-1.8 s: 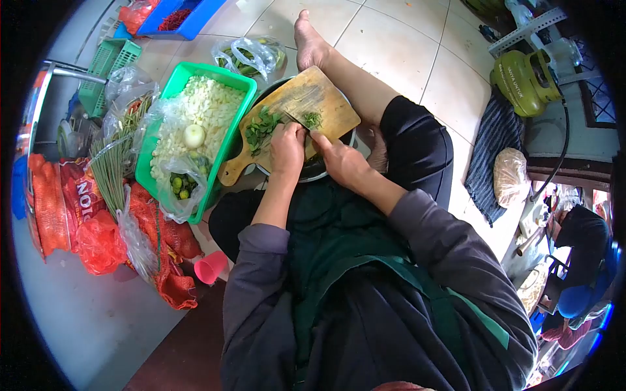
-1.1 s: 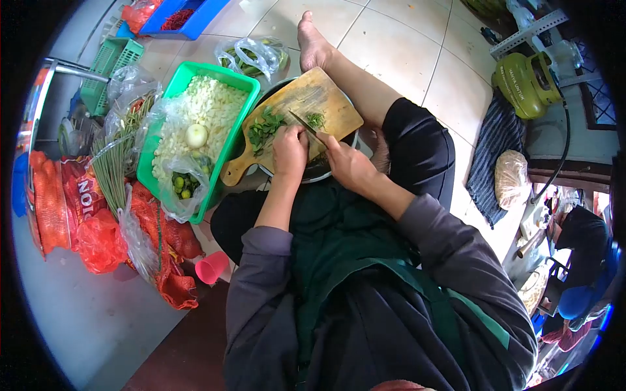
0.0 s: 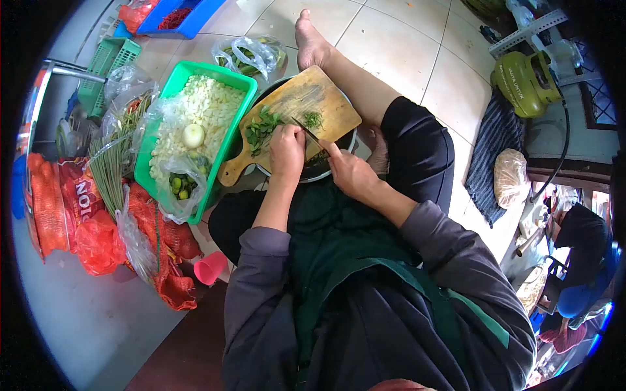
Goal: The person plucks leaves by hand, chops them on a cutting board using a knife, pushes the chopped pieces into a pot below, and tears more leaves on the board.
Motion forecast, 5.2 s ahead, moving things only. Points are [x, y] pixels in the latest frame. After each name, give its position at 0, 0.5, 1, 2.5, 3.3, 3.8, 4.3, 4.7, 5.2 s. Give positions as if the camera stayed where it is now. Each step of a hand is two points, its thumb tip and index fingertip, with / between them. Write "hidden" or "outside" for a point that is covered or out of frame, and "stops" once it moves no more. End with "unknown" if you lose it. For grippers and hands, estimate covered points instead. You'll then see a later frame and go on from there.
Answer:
kitchen knife: [310, 134] [312, 135] [312, 138] [312, 135] [302, 125] [302, 126] [302, 127] [299, 125] [295, 126]
right hand: [332, 161]/[325, 141] [334, 160]/[326, 140] [341, 167]/[328, 145] [334, 162]/[326, 141] [324, 150]/[316, 130] [325, 150]/[315, 129] [324, 151]/[316, 130] [321, 151]/[314, 131] [323, 152]/[311, 134]

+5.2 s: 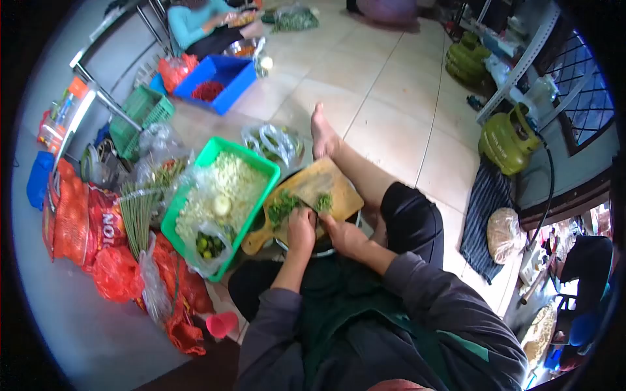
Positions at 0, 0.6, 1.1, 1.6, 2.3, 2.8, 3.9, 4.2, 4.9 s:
kitchen knife: [310, 208] [325, 221] [325, 221] [326, 221] [313, 213] [325, 222] [324, 222] [318, 217] [326, 223]
right hand: [333, 230]/[323, 215] [344, 242]/[339, 227] [343, 243]/[336, 226] [344, 242]/[339, 226] [334, 236]/[326, 219] [341, 241]/[337, 225] [342, 243]/[335, 227] [339, 239]/[332, 224] [343, 242]/[339, 227]

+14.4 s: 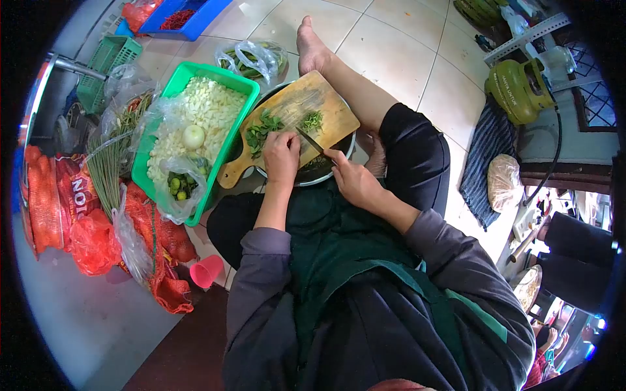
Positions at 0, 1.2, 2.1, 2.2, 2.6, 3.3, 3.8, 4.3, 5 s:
kitchen knife: [315, 146] [332, 130] [314, 148] [313, 147] [313, 148] [317, 147] stops
right hand: [335, 170]/[330, 152] [352, 155]/[350, 135] [334, 174]/[330, 147] [334, 174]/[330, 147] [333, 174]/[329, 148] [337, 173]/[332, 146] stops

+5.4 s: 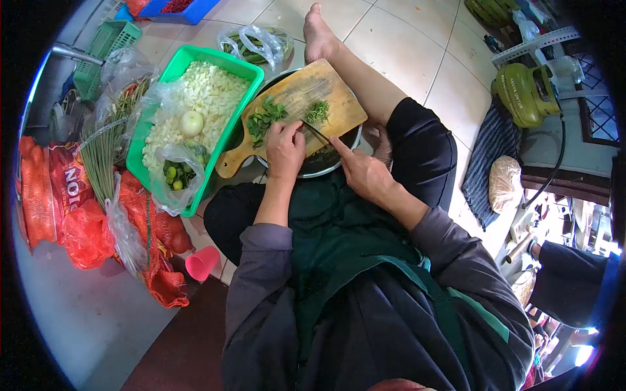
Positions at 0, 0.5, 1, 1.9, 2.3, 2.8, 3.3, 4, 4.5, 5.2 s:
kitchen knife: [320, 135] [320, 134] [319, 135] [326, 122] [332, 114] [324, 114] [328, 106] [330, 99] [323, 122] [322, 130]
pile of finely chopped leaves: [317, 111] [317, 111] [317, 111] [317, 111] [317, 111] [317, 111] [312, 121] [321, 118] [317, 124] [318, 127]
left hand: [296, 132]/[299, 123] [297, 132]/[299, 123] [299, 133]/[303, 125] [296, 129]/[298, 127] [293, 126]/[289, 123] [248, 148]/[244, 131] [249, 156]/[240, 128] [262, 156]/[251, 126] [257, 148]/[246, 123] [258, 149]/[247, 125]
right hand: [344, 163]/[336, 136] [345, 161]/[338, 133] [348, 166]/[335, 137] [350, 148]/[343, 124] [357, 141]/[352, 122] [351, 139]/[351, 130] [358, 124]/[346, 109] [359, 119]/[352, 104] [361, 129]/[345, 116] [356, 139]/[340, 125]

